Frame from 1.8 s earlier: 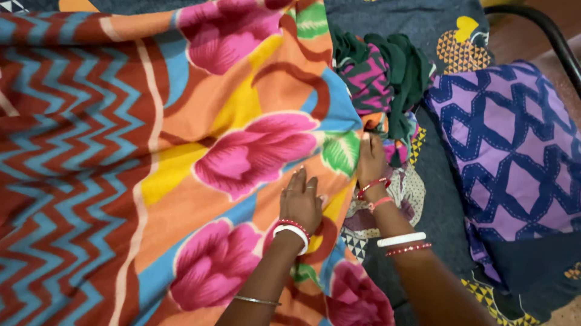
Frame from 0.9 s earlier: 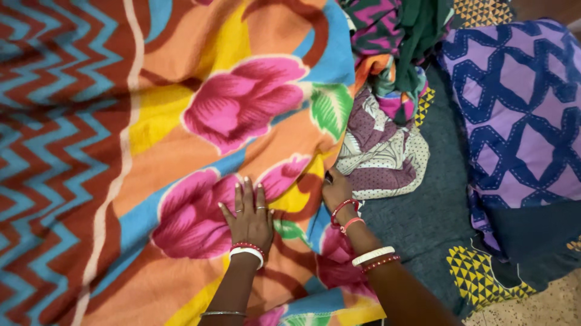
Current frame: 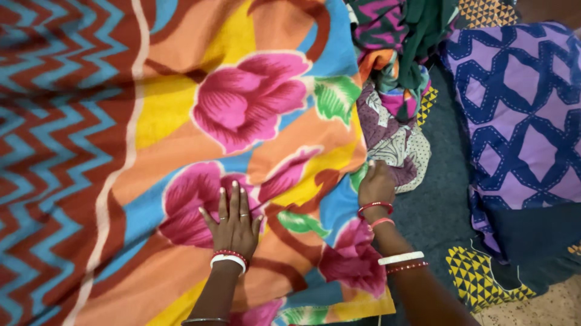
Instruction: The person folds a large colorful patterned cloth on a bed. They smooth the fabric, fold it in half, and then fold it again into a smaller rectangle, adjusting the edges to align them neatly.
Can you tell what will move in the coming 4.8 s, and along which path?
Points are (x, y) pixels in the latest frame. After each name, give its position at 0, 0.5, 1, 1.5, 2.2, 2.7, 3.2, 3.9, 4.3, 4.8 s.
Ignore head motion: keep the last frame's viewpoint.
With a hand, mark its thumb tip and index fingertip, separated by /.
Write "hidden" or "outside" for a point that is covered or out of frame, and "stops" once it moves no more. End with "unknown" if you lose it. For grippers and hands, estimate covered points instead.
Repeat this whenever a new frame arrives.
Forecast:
colorful floral and zigzag blanket: (141, 122) (144, 129) (139, 130) (132, 129) (143, 133) (147, 144) (134, 137) (152, 128) (147, 131) (80, 199)
left hand: (259, 215)/(240, 188) (253, 218)/(232, 193) (253, 223)/(234, 196) (297, 253)/(280, 227) (329, 290)/(330, 276) (368, 306)/(359, 268) (370, 267)/(369, 249) (390, 291)/(385, 256) (387, 271)/(389, 263) (375, 309)/(382, 291)
right hand: (370, 162)/(372, 163) (311, 195)/(325, 178) (309, 217)/(316, 192) (322, 234)/(322, 212) (393, 296)/(386, 265) (389, 267)/(388, 254) (394, 253)/(395, 246) (407, 256)/(405, 251) (425, 273)/(413, 253) (399, 297)/(387, 279)

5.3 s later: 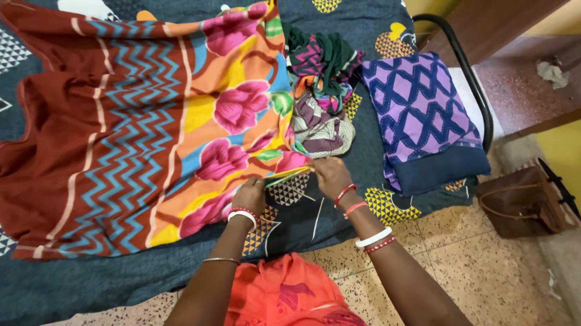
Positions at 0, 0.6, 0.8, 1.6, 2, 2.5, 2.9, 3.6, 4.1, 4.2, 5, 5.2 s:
colorful floral and zigzag blanket: (154, 127) (136, 134) (135, 134) (106, 136) (89, 134) (77, 144) (66, 141) (61, 133) (68, 125) (71, 126) (75, 118) (69, 118)
left hand: (261, 189)/(264, 183) (253, 185)/(251, 169) (244, 184)/(244, 169) (186, 185)/(189, 177) (190, 183)/(190, 170) (176, 190)/(172, 177) (144, 195)/(144, 183) (150, 185)/(146, 170) (137, 179)/(127, 158) (138, 180)/(128, 159) (109, 179)/(98, 163) (107, 175)/(103, 162)
right hand: (316, 170)/(308, 165) (262, 194)/(257, 171) (262, 186)/(250, 171) (252, 170)/(240, 161) (202, 180)/(185, 165) (188, 191)/(170, 169) (189, 180)/(170, 167) (154, 179)/(137, 164) (141, 190)/(128, 154) (146, 183)/(130, 151) (167, 152)/(149, 136) (166, 148)/(148, 130)

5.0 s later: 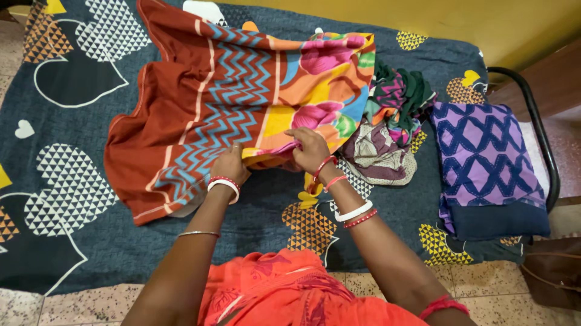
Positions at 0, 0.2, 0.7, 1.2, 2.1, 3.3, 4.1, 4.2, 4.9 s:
colorful floral and zigzag blanket: (238, 110) (235, 110) (235, 109) (221, 105) (225, 109) (220, 110) (231, 110) (229, 109) (226, 102)
left hand: (243, 163)/(239, 148) (244, 159)/(244, 148) (266, 157)/(257, 139) (244, 161)/(244, 157) (249, 150)/(246, 134) (230, 146)/(230, 140) (244, 158)/(238, 145) (239, 161)/(233, 149) (227, 132)/(225, 130)
right hand: (299, 149)/(288, 133) (299, 145)/(290, 128) (298, 143)/(289, 126) (302, 146)/(291, 134) (248, 165)/(246, 132) (272, 143)/(266, 130) (250, 156)/(241, 142) (252, 150)/(244, 140) (267, 141)/(252, 117)

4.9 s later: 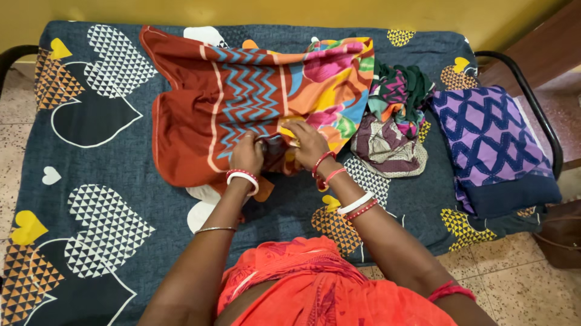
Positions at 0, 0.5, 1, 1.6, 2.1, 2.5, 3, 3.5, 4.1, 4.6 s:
colorful floral and zigzag blanket: (256, 113) (261, 111) (261, 105) (264, 104) (256, 101) (248, 99) (243, 96) (255, 82) (262, 90) (258, 91)
left hand: (258, 142)/(256, 141) (285, 138)/(284, 132) (286, 153)/(281, 133) (251, 135)/(248, 127) (231, 138)/(232, 124) (205, 122)/(203, 124) (216, 105)/(214, 97) (249, 108)/(249, 89) (262, 131)/(258, 105) (240, 99)/(241, 93)
right hand: (299, 146)/(284, 125) (289, 146)/(286, 110) (299, 138)/(289, 113) (307, 133)/(305, 118) (316, 136)/(303, 125) (309, 145)/(313, 128) (309, 117)/(305, 110) (289, 120)/(302, 98) (287, 144)/(301, 133) (315, 111)/(316, 99)

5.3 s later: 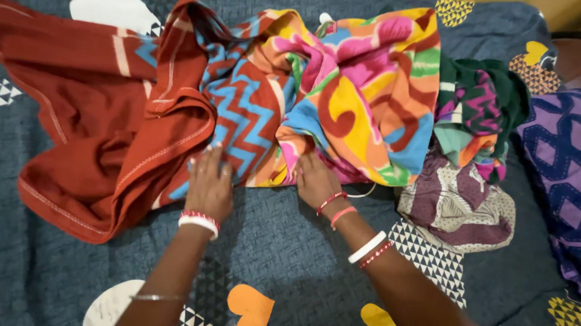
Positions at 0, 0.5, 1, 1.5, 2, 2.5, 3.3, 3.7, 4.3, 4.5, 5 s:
colorful floral and zigzag blanket: (241, 113) (241, 117) (250, 109) (237, 117) (239, 164) (224, 170) (198, 129) (208, 133) (225, 110) (219, 87) (212, 72)
left hand: (225, 181)/(227, 166) (219, 198)/(223, 173) (205, 165)/(207, 154) (203, 198)/(208, 182) (209, 280)/(214, 260) (141, 245)/(132, 229) (80, 149)/(62, 121) (75, 112)/(80, 82) (102, 99)/(86, 78) (113, 103)/(99, 87) (119, 113)/(104, 97)
right hand: (300, 173)/(301, 167) (306, 191)/(301, 168) (319, 170)/(306, 155) (330, 193)/(317, 185) (339, 259)/(329, 255) (292, 239)/(285, 226) (156, 103)/(155, 79) (165, 131)/(162, 111) (177, 145)/(177, 135) (151, 111)/(152, 101) (139, 34)/(135, 21)

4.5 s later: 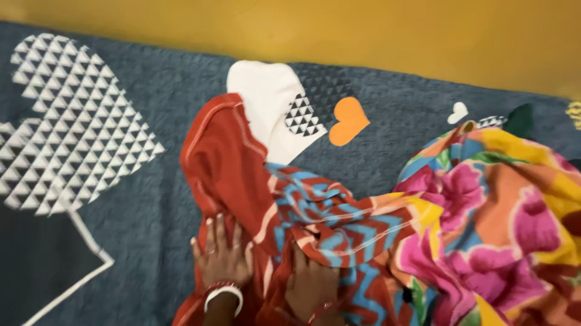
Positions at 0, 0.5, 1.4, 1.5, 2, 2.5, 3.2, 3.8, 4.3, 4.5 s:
colorful floral and zigzag blanket: (368, 258) (367, 245) (365, 242) (364, 241) (367, 241) (365, 245) (357, 254) (351, 266) (358, 251) (360, 252)
left hand: (248, 243)/(236, 221) (248, 246)/(235, 226) (247, 242)/(234, 225) (247, 241)/(234, 225) (246, 240)/(234, 215) (245, 239)/(235, 213) (242, 236)/(231, 209) (262, 194)/(261, 172) (244, 168)/(243, 139) (241, 157)/(239, 146)
right hand: (291, 268)/(291, 253) (303, 199)/(302, 185) (291, 222)/(289, 207) (298, 206)/(293, 183) (307, 181)/(318, 157) (310, 184)/(320, 157) (312, 196)/(321, 174) (325, 189)/(328, 181) (344, 185)/(369, 156) (341, 196)/(347, 184)

